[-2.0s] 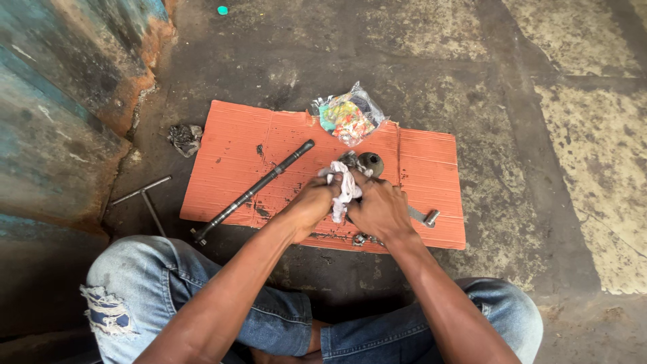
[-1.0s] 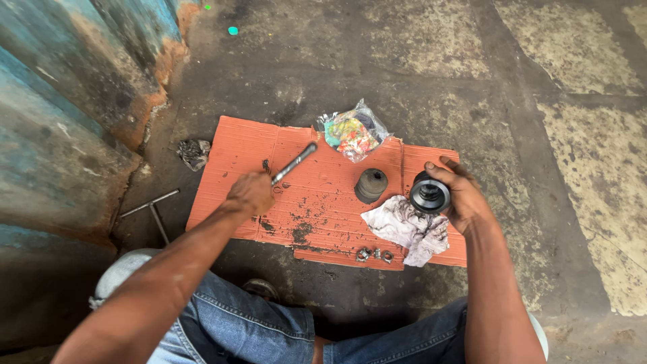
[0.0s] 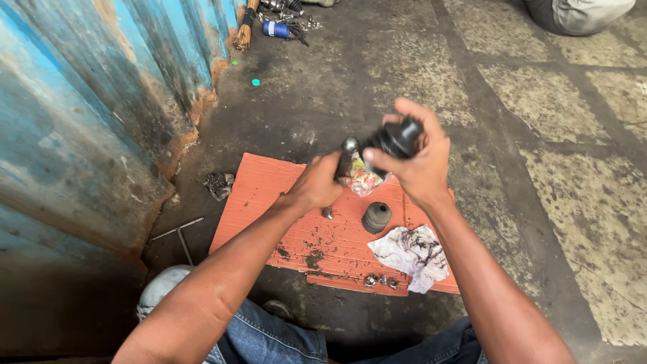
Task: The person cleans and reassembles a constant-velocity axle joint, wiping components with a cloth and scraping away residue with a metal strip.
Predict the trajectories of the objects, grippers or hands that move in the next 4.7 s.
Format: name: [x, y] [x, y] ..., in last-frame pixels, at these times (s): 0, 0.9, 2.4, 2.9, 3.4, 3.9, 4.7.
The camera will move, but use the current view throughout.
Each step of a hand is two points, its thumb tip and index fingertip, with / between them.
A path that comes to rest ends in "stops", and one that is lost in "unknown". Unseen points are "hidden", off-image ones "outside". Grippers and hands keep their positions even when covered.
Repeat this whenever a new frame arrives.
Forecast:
steel axle shaft: [339, 177] [349, 190] [349, 179] [343, 167] [340, 177] [334, 187] [333, 172]
black ribbed rubber boot: [392, 143] [356, 164] [331, 208] [327, 211] [330, 213] [328, 212] [325, 205]
stained white cloth: [411, 255] [411, 255] [411, 255] [400, 251] [369, 130] [354, 163] [340, 142]
left hand: [344, 179]/[345, 170] [361, 195]/[362, 190] [333, 215]/[333, 168] [348, 178]/[349, 166] [342, 186]/[345, 176] [345, 188]/[345, 182] [360, 128]/[358, 109]
right hand: [368, 155]/[396, 108] [344, 153]/[350, 151] [328, 194]/[334, 162] [414, 260]/[419, 237] [391, 153]/[400, 129] [371, 139]/[384, 134] [350, 152]/[339, 119]

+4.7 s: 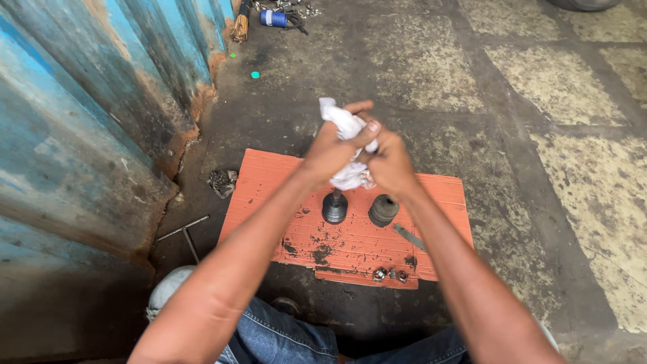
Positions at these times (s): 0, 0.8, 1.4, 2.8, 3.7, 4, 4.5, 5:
steel axle shaft: [342, 174] [346, 176] [348, 184] [301, 193] [280, 214] [284, 212] [286, 225] [286, 225]
black ribbed rubber boot: [335, 207] [341, 207] [341, 209] [321, 192] [258, 219] [262, 215] [271, 233] [271, 233]
stained white cloth: [349, 142] [349, 146] [357, 146] [311, 239] [431, 251] [445, 259] [483, 256] [483, 256]
grey conical joint housing: [383, 209] [383, 209] [383, 209] [383, 209] [383, 209] [383, 209] [391, 201] [338, 202]
flat metal strip: [410, 238] [410, 238] [410, 238] [410, 238] [410, 238] [410, 238] [432, 214] [414, 202]
left hand: [369, 127]/[367, 107] [356, 112]/[358, 119] [334, 128]/[302, 103] [275, 178]/[284, 182] [297, 213]/[302, 201] [309, 214]/[303, 203] [397, 222]/[383, 193] [336, 196]/[339, 196]
right hand: [359, 151]/[346, 118] [348, 143]/[355, 110] [353, 136]/[367, 110] [316, 200]/[315, 202] [414, 226]/[423, 220] [428, 250]/[440, 241] [423, 249]/[435, 231] [420, 224]/[419, 213]

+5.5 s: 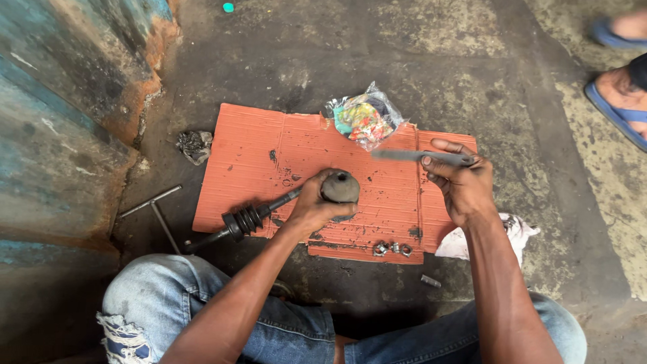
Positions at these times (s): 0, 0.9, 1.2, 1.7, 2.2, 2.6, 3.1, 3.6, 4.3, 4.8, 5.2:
grey conical joint housing: [340, 192] [351, 204] [345, 198] [346, 200] [341, 198] [349, 197] [348, 197] [353, 201] [351, 204] [349, 203] [347, 194]
flat metal strip: [423, 157] [391, 155] [388, 162] [393, 158] [383, 161] [399, 151] [386, 156] [386, 153] [378, 158] [381, 159] [395, 153]
left hand: [356, 211]/[348, 178] [367, 233]/[362, 195] [363, 228]/[360, 192] [363, 230]/[359, 192] [362, 223]/[356, 189] [357, 217]/[352, 183] [353, 218]/[348, 181] [355, 223]/[354, 190] [351, 225]/[355, 197] [350, 224]/[354, 196] [354, 215]/[351, 185]
right hand: [430, 159]/[433, 145] [371, 182]/[367, 178] [365, 188]/[363, 182] [366, 186]/[364, 181] [365, 187]/[365, 183] [379, 175]/[378, 174] [364, 183]/[365, 180] [364, 182]/[364, 178] [361, 191]/[364, 191] [367, 191]/[366, 185] [370, 186]/[369, 182]

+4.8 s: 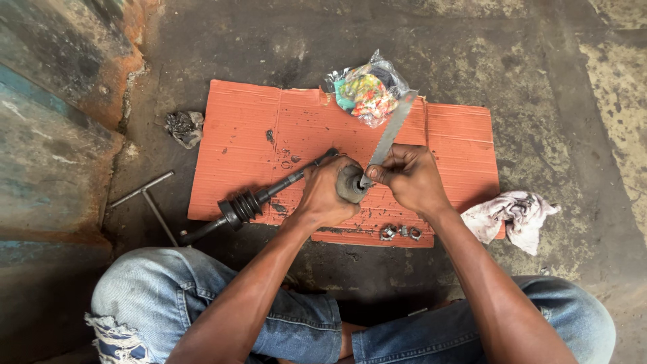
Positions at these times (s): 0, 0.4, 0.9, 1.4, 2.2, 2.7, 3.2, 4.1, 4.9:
grey conical joint housing: [352, 184] [349, 174] [345, 169] [347, 172] [359, 187] [358, 188] [356, 188] [360, 193] [359, 196]
flat metal strip: [388, 139] [402, 131] [405, 132] [426, 122] [392, 145] [389, 147] [383, 148] stops
left hand: [353, 207]/[357, 176] [357, 197]/[353, 165] [353, 188]/[346, 155] [357, 194]/[348, 160] [346, 203]/[354, 170] [349, 201]/[355, 172] [346, 201]/[352, 171] [352, 217]/[356, 178] [347, 219]/[355, 188]
right hand: [370, 171]/[370, 165] [374, 165]/[373, 162] [370, 162]/[370, 159] [385, 150]/[385, 146] [366, 168]/[366, 164] [363, 165]/[364, 162] [361, 167]/[362, 164] [357, 178]/[359, 174] [360, 186]/[359, 179]

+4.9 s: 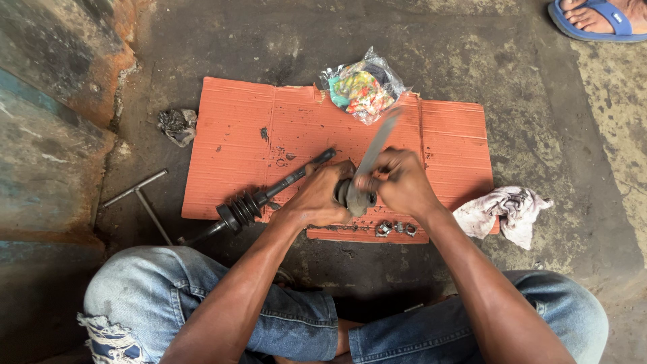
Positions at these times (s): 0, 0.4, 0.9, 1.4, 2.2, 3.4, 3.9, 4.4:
grey conical joint housing: [356, 195] [348, 188] [344, 168] [340, 168] [337, 167] [340, 171] [346, 184] [351, 190]
flat metal strip: [376, 149] [364, 164] [404, 142] [394, 145] [391, 144] [395, 145] [401, 138] [410, 148]
left hand: [343, 218]/[352, 187] [346, 218]/[352, 180] [360, 191]/[346, 151] [358, 183]/[326, 157] [357, 182]/[323, 159] [363, 184]/[328, 161] [367, 188]/[337, 169] [369, 193]/[349, 178]
right hand: [356, 185]/[355, 178] [354, 194]/[352, 179] [373, 161]/[374, 168] [366, 165]/[365, 166] [363, 163]/[370, 178] [365, 166]/[369, 173] [365, 161]/[366, 161] [366, 164]/[368, 162]

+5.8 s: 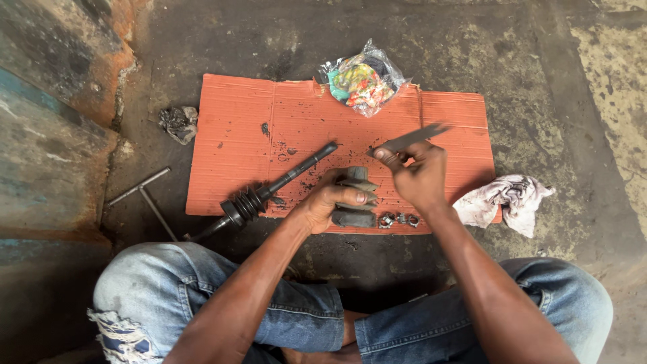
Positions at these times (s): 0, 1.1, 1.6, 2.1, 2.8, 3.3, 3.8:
grey conical joint housing: [355, 197] [331, 168] [331, 166] [331, 167] [343, 162] [340, 164] [335, 164]
flat metal strip: [408, 140] [395, 148] [402, 147] [393, 158] [408, 144] [387, 162] [384, 160]
left hand: [360, 197]/[369, 180] [343, 161]/[327, 148] [343, 155]/[332, 145] [341, 154]/[331, 146] [351, 158]/[352, 151] [349, 150]/[344, 149] [344, 149]/[339, 145]
right hand: [380, 157]/[380, 155] [362, 174]/[363, 174] [364, 171]/[364, 168] [368, 174]/[368, 174] [374, 169]/[376, 169] [362, 180]/[363, 181] [359, 176]/[360, 177]

